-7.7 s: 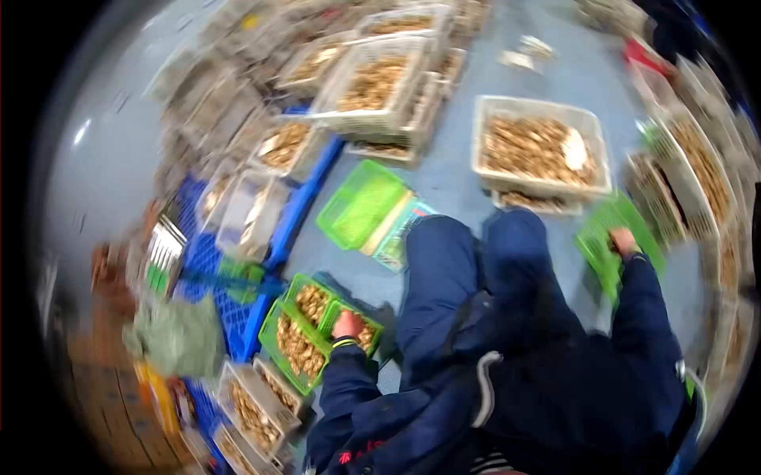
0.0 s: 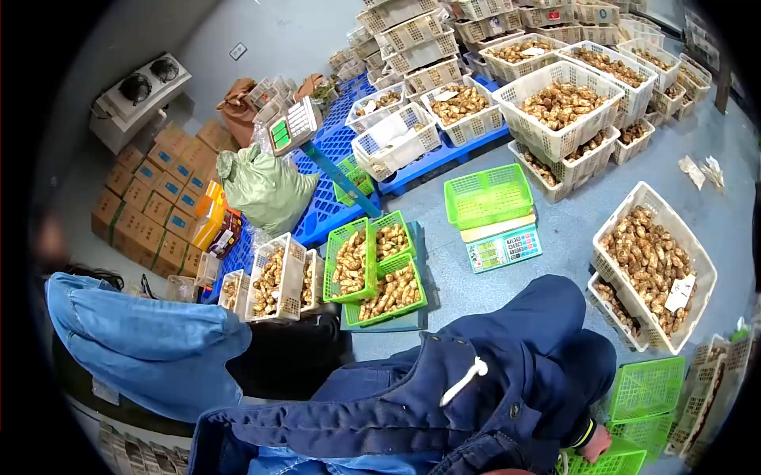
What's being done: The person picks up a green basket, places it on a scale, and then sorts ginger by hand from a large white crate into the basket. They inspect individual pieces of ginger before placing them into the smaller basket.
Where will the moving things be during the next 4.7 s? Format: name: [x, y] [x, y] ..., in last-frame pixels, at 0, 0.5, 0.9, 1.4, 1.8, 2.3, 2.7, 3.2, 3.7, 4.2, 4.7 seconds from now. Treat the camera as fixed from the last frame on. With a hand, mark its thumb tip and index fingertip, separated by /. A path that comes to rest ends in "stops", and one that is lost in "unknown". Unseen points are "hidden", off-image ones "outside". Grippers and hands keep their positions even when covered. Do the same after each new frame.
green plastic basket: hidden hidden hidden outside [651, 297] [528, 220] [526, 268] [543, 265] [577, 243] stops
stack of green baskets: hidden hidden hidden [623, 431] outside outside [575, 443] stops
large white crate of ginger: [654, 266] [654, 266] [654, 266] [654, 266] [654, 266] [654, 266] [654, 266] [657, 261] [655, 268] [638, 288] [641, 282]

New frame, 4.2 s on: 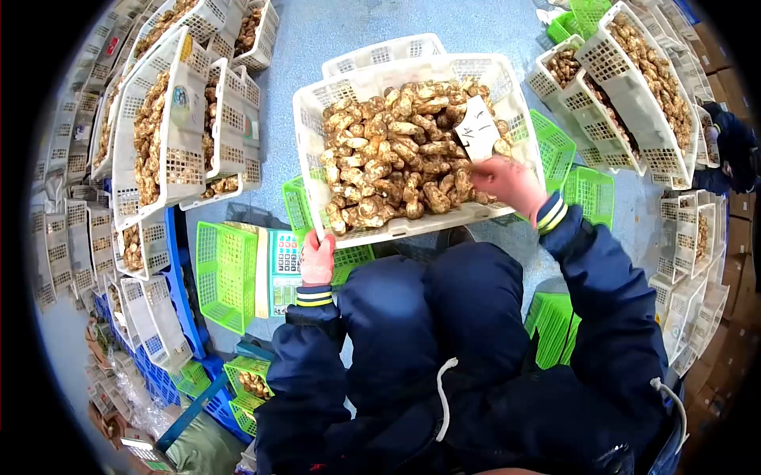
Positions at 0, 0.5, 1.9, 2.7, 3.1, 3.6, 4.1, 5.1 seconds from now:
brown ginger piece: hidden hidden [372, 174] [313, 265] [330, 276] hidden hidden hidden
brown ginger piece: hidden hidden hidden hidden hidden [341, 152] [310, 226] [332, 241]
left hand: [329, 232]/[325, 227] [359, 245]/[363, 228] [327, 217]/[347, 209] [300, 255]/[311, 250] [319, 265]/[322, 261] [313, 234]/[321, 218] [305, 228]/[308, 206] [316, 213]/[326, 191]
right hand: [471, 181]/[468, 167] [462, 161]/[461, 145] [387, 156]/[358, 145] [391, 160]/[391, 143] [412, 157]/[400, 152] [350, 154]/[345, 140] [380, 139]/[378, 136] [367, 193]/[378, 191]

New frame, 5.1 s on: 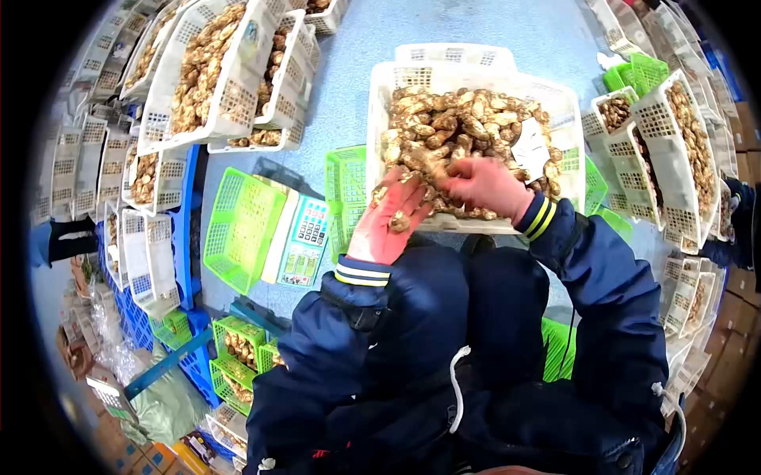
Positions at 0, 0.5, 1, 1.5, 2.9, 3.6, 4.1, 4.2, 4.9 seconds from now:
brown ginger piece: [396, 217] [361, 217] [362, 228] [358, 218] hidden hidden hidden hidden hidden
brown ginger piece: [430, 170] [378, 207] [372, 212] [372, 205] hidden hidden hidden hidden hidden
left hand: [391, 185]/[401, 167] [374, 204]/[375, 182] [346, 198]/[362, 185] [335, 192]/[364, 179] [370, 194]/[383, 179] [357, 207]/[378, 199] [348, 206]/[369, 199] [347, 207]/[368, 200] [351, 199]/[369, 190]
right hand: [445, 180]/[450, 181] [470, 143]/[474, 137] [442, 144]/[429, 134] [443, 140]/[422, 114] [426, 175]/[419, 160] [446, 113]/[440, 102] [423, 151]/[408, 128] [420, 162]/[409, 134] [416, 131]/[412, 119]

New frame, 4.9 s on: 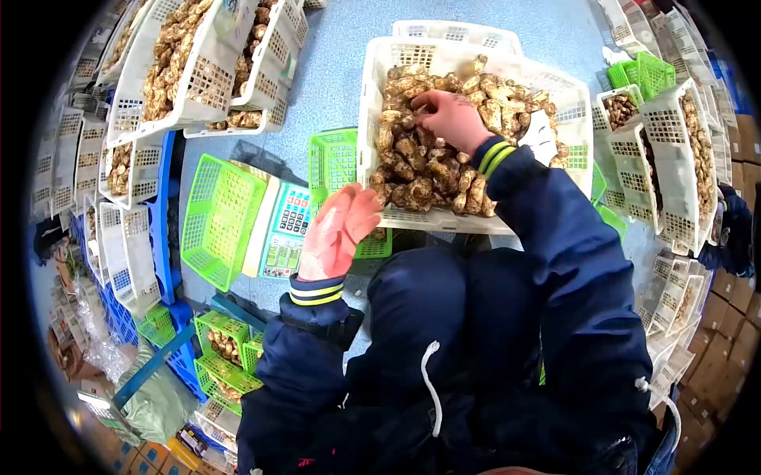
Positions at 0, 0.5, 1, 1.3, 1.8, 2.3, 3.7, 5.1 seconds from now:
slender ginger piece: hidden [337, 209] [342, 222] [343, 216] [332, 217] [331, 232] [360, 218] [402, 223]
left hand: [339, 198]/[360, 184] [332, 199]/[350, 191] [328, 202]/[343, 195] [324, 197]/[346, 188] [305, 203]/[330, 191] [308, 216]/[328, 207] [345, 183]/[361, 168] [385, 198]/[398, 185]
right hand: [415, 117]/[411, 103] [424, 132]/[426, 111] [445, 123]/[444, 107] [427, 143]/[427, 140] [427, 148]/[430, 138] [436, 148]/[438, 143] [436, 164]/[424, 156] [549, 172]/[544, 161]

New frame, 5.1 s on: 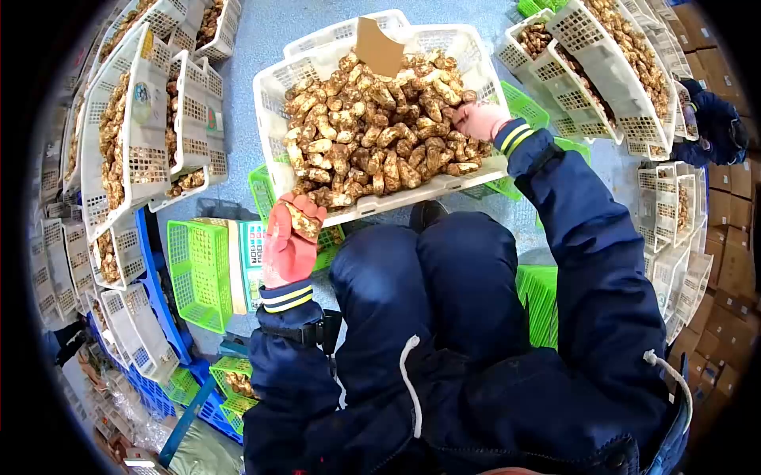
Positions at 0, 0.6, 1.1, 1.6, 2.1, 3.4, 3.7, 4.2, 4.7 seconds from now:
slender ginger piece: [303, 223] [347, 217] [351, 213] [299, 255] hidden hidden hidden hidden hidden
brown ginger piece: hidden hidden hidden hidden hidden [466, 102] [388, 144] [341, 206] hidden
brown ginger piece: hidden hidden hidden hidden hidden hidden hidden [455, 74] [380, 130]
left hand: [278, 207]/[290, 192] [331, 174]/[352, 169] [340, 184]/[351, 169] [283, 246]/[289, 238] [270, 225]/[284, 207] [302, 191]/[318, 174] [347, 186]/[357, 163] [334, 198]/[338, 189] [330, 180]/[342, 162]
right hand: [459, 123]/[452, 115] [472, 137]/[471, 120] [437, 108]/[427, 98] [440, 121]/[442, 105] [397, 163]/[388, 150] [463, 113]/[463, 83] [402, 160]/[391, 127] [461, 81]/[458, 68] [395, 149]/[379, 113]

